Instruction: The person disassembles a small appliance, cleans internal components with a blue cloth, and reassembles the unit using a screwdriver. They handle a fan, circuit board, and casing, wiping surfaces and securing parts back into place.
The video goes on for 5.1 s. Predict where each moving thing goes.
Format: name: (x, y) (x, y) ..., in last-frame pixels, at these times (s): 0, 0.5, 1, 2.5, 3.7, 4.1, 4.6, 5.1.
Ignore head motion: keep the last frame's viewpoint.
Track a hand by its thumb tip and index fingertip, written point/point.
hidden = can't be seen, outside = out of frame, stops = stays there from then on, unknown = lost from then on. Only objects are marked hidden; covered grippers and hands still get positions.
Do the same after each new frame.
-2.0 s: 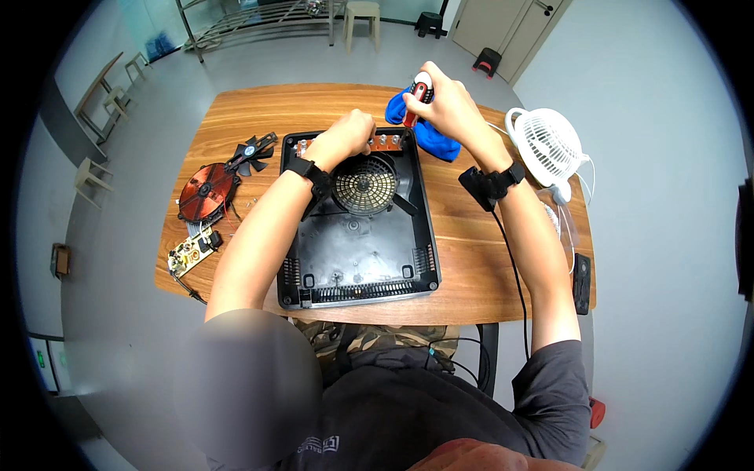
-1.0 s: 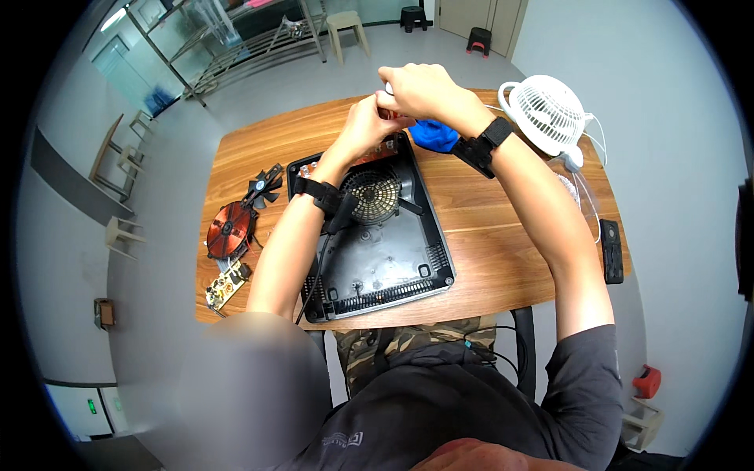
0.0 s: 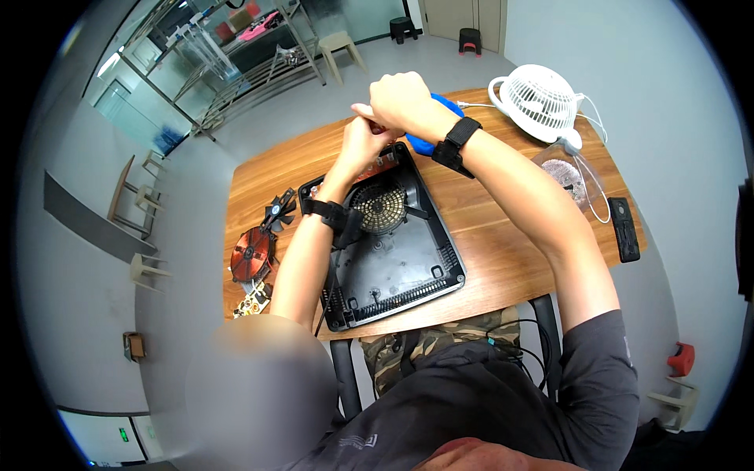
left hand: (396, 132)/(388, 123) (393, 133)/(389, 125) (396, 137)/(385, 128) (389, 131)/(378, 123) (398, 134)/(380, 127) stops

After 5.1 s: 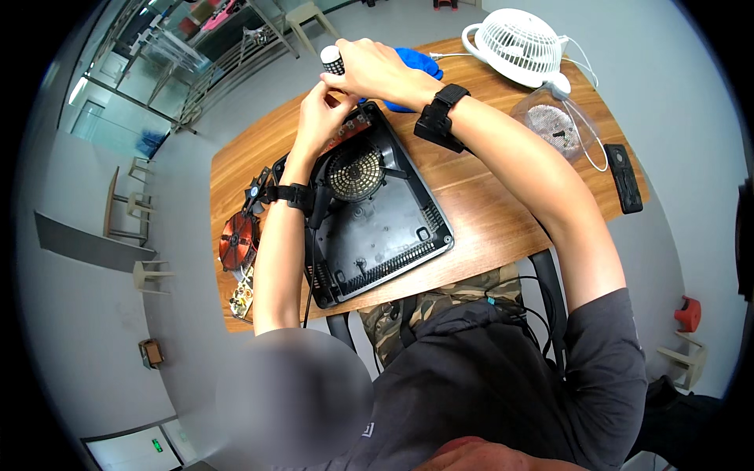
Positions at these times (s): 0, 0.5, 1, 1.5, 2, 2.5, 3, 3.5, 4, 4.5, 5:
screwdriver with red, white and black handle: (338, 80) (359, 85) (368, 84) (331, 98) (345, 84) (350, 83) (345, 83) (341, 83) (334, 89) stops
left hand: (359, 98)/(346, 93) (367, 125)/(368, 120) (367, 117)/(361, 113) (277, 203)/(274, 202) (279, 207)/(273, 205) (327, 108)/(321, 92) (347, 91)/(341, 87) (351, 93)/(343, 93) (356, 91)/(341, 88) (346, 89)/(344, 86) (350, 92)/(343, 84)
right hand: (327, 78)/(347, 59) (343, 78)/(363, 62) (346, 71)/(368, 58) (307, 88)/(330, 73) (322, 70)/(347, 57) (328, 71)/(352, 57) (325, 74)/(347, 59) (324, 79)/(344, 61) (312, 77)/(329, 58) (315, 71)/(332, 60) (315, 74)/(334, 67)

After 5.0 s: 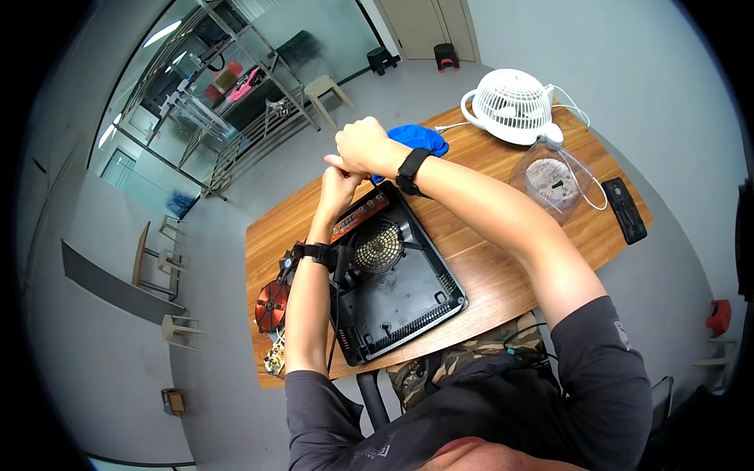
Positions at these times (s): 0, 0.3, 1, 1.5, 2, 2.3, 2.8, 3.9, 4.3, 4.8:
screwdriver with red, white and black handle: (352, 172) (352, 171) (353, 169) (355, 165) (362, 165) (364, 170) (362, 169) (327, 185) (275, 227) (259, 256)
left hand: (368, 174)/(362, 166) (373, 168)/(366, 160) (364, 175)/(360, 169) (365, 172)/(360, 171) (365, 175)/(359, 176) (366, 173)/(358, 174) (362, 173)/(352, 176) (336, 216)/(332, 206) (312, 239)/(311, 234) (305, 258)/(305, 255)
right hand: (336, 159)/(352, 152) (339, 158)/(347, 145) (337, 160)/(345, 146) (338, 163)/(340, 138) (343, 164)/(344, 138) (337, 160)/(345, 142) (338, 167)/(343, 141) (298, 174)/(318, 162) (260, 209)/(282, 203) (247, 234)/(267, 219)

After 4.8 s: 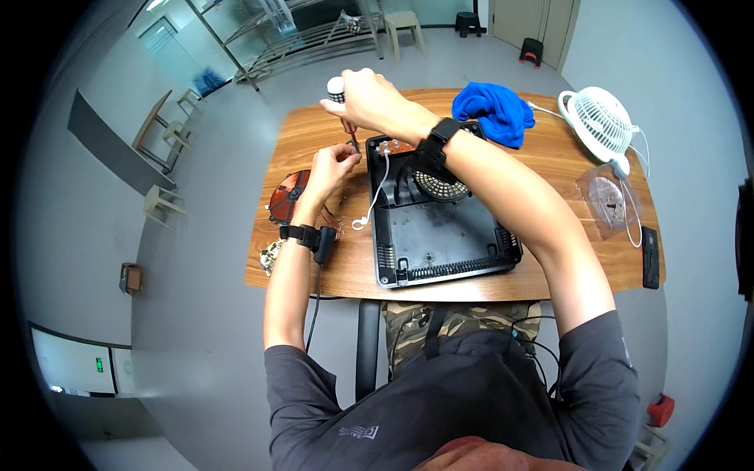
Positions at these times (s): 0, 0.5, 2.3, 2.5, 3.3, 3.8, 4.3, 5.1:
screwdriver with red, white and black handle: (348, 121) (486, 103) (515, 164) stops
long red circuit board with white cable: (406, 146) (406, 146) (417, 133) (393, 121) (350, 142) (355, 139) (348, 139) (348, 139)
blue cloth: (494, 112) (494, 112) (494, 112) (494, 112) (494, 112) (494, 112) (486, 111) (398, 155)
left hand: (356, 159)/(354, 157) (343, 184)/(340, 182) (386, 144)/(382, 133) (358, 134)/(355, 123) (324, 158)/(321, 147) (325, 158)/(322, 149) (369, 199)/(362, 172) (425, 263)/(421, 225)
right hand: (323, 101)/(348, 97) (467, 80)/(489, 86) (447, 139)/(446, 120) (424, 125)/(424, 108) (373, 137)/(375, 128) (425, 101)/(424, 88) (488, 121)/(488, 101) (391, 148)/(385, 127)

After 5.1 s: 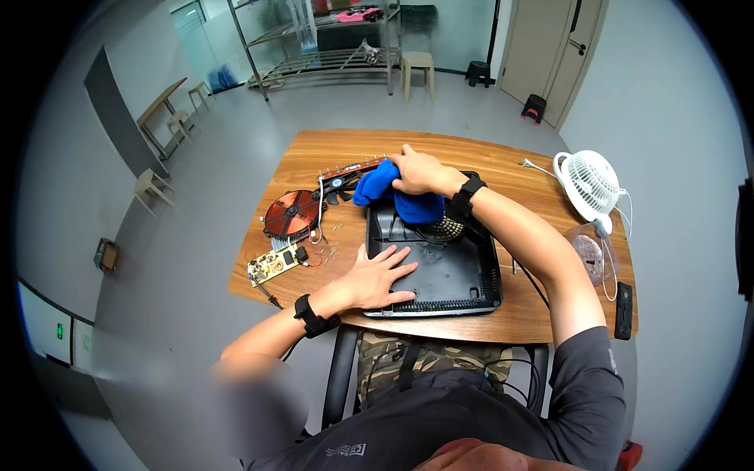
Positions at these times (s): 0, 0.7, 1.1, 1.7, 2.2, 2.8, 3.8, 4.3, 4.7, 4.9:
blue cloth: (401, 193) (398, 195) (400, 196) (402, 196) (403, 196) (402, 196) (407, 195) (422, 194) stops
left hand: (411, 298)/(412, 263) (410, 300)/(417, 268) (411, 303)/(418, 270) (406, 298)/(418, 268) (399, 295)/(415, 268) stops
right hand: (395, 186)/(392, 165) (389, 204)/(379, 190) (393, 206)/(383, 186) (393, 211)/(380, 193) (392, 212)/(379, 194) (388, 211)/(376, 189) (394, 197)/(387, 176) (425, 209)/(411, 184) (416, 209)/(410, 182) (419, 197)/(415, 177)

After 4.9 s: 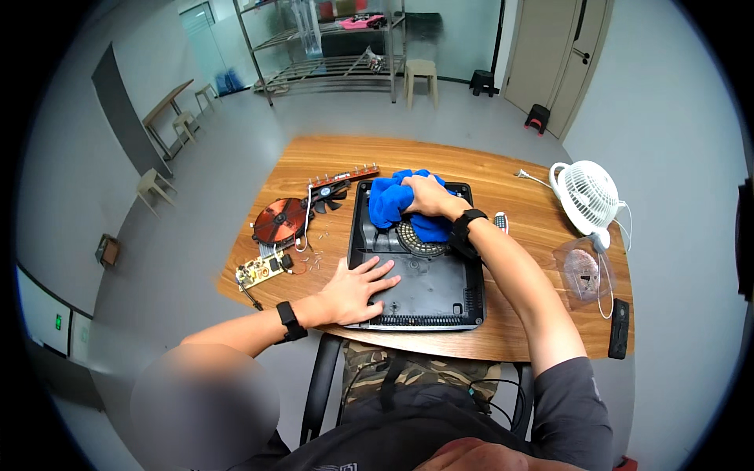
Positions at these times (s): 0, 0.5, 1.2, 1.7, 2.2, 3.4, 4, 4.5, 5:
blue cloth: (408, 203) (437, 201) (442, 202) (439, 209) (449, 225) (431, 221) (441, 226) (436, 223) (444, 213)
right hand: (406, 206)/(403, 186) (445, 216)/(442, 192) (440, 200)/(443, 188) (452, 224)/(445, 197) (461, 240)/(462, 218) (441, 242)/(425, 204) (435, 243)/(419, 230) (431, 243)/(411, 223) (441, 218)/(427, 209)

